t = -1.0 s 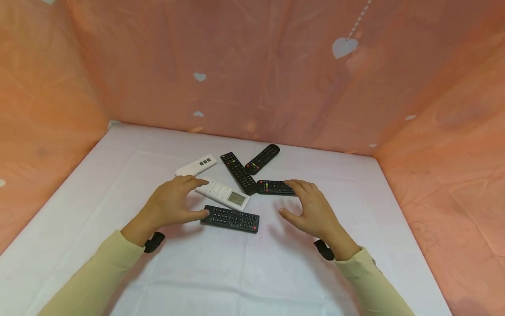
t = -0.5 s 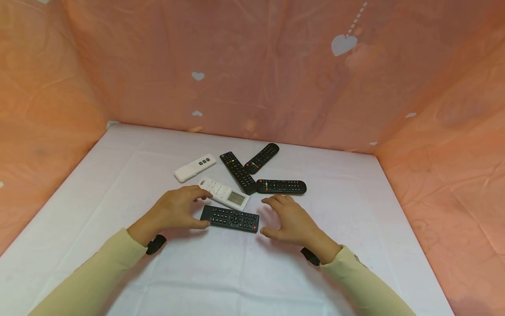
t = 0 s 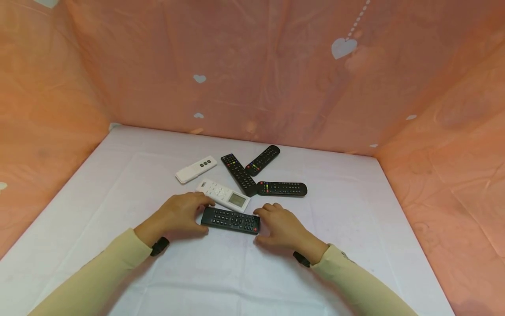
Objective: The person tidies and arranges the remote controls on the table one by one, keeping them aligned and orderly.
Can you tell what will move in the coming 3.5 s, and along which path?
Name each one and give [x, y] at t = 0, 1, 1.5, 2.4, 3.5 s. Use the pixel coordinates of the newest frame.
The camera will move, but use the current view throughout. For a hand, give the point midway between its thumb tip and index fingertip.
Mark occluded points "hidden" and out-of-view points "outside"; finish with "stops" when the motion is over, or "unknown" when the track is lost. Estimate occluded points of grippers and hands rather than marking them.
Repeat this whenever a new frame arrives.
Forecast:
black rectangular remote: [230, 220] [230, 218] [227, 216] [204, 211] [175, 211]
left hand: [208, 218] [206, 222] [204, 226] [190, 229] [166, 233]
right hand: [252, 227] [252, 218] [251, 209] [222, 190] [184, 191]

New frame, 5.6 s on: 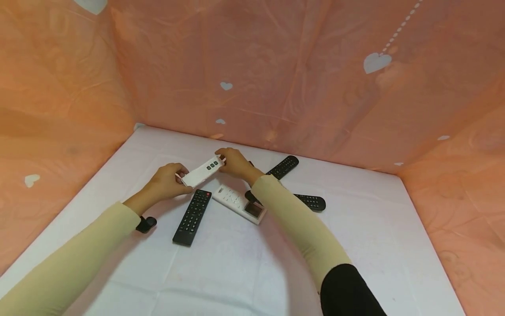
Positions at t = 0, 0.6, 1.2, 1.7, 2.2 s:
slim white remote: [202, 172] [177, 198] [174, 207] [171, 218] [171, 218]
left hand: [187, 182] [166, 213] [164, 223] [186, 194] [223, 190]
right hand: [214, 162] [187, 181] [182, 189] [218, 182] [256, 206]

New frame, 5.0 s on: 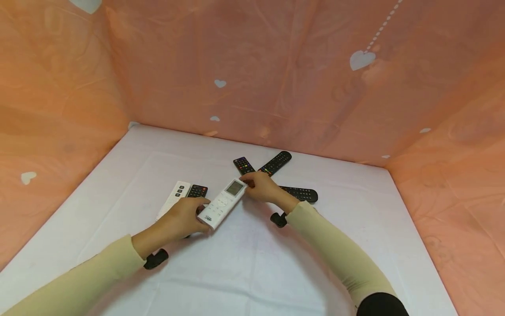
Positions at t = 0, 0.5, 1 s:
white remote with display: [223, 203] [214, 212] [215, 214]
left hand: [206, 217] [203, 236] [202, 241]
right hand: [240, 185] [223, 191] [220, 192]

